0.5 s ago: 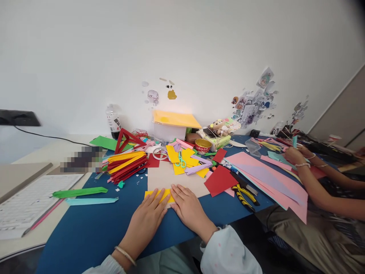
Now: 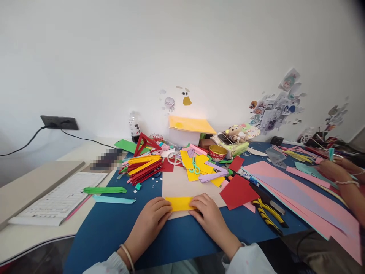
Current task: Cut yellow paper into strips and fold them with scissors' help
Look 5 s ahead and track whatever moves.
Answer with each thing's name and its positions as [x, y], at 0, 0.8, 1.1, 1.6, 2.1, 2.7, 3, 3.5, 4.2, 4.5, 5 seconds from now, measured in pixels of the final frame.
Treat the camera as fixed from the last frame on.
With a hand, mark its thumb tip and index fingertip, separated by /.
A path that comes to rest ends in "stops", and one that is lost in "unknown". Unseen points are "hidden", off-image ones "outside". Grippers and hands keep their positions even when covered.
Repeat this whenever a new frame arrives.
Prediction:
yellow paper strip: [180, 204] [180, 202] [180, 202] [185, 202] [186, 202] [185, 202] [183, 201] [184, 201] [185, 203] [180, 197] [181, 197]
left hand: [171, 211]/[174, 210] [169, 203]/[169, 209] [168, 202]/[171, 200] [186, 223]/[189, 204] [188, 224]/[189, 205] [188, 225]/[189, 205] [171, 222]/[170, 204] [191, 230]/[186, 209] [178, 205]/[185, 199] [172, 209]/[177, 208] [169, 198]/[171, 201]
right hand: [191, 210]/[188, 207] [193, 205]/[196, 209] [193, 204]/[198, 208] [196, 202]/[200, 208] [200, 200]/[204, 205] [196, 213]/[191, 202] [196, 212]/[192, 202] [196, 215]/[191, 202] [196, 203]/[188, 194] [194, 203]/[189, 196] [195, 199]/[193, 200]

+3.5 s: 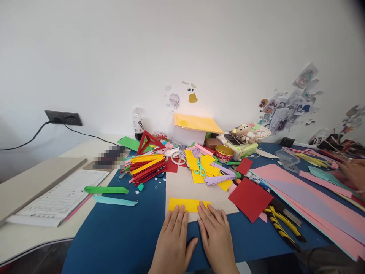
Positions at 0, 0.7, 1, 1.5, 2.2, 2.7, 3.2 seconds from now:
yellow paper strip: [189, 205] [190, 208] [185, 201] [187, 201] [187, 198] stops
left hand: [197, 238]/[192, 214] [183, 209]/[190, 203] [176, 215]/[182, 213] [174, 202]/[176, 205] [173, 197]/[176, 203] [181, 200]/[182, 205] [179, 197]/[178, 201]
right hand: [202, 221]/[197, 207] [202, 208]/[194, 198] [200, 208]/[195, 199] [201, 204]/[199, 205] [201, 197]/[199, 200] [191, 202]/[190, 205] [194, 198]/[196, 201]

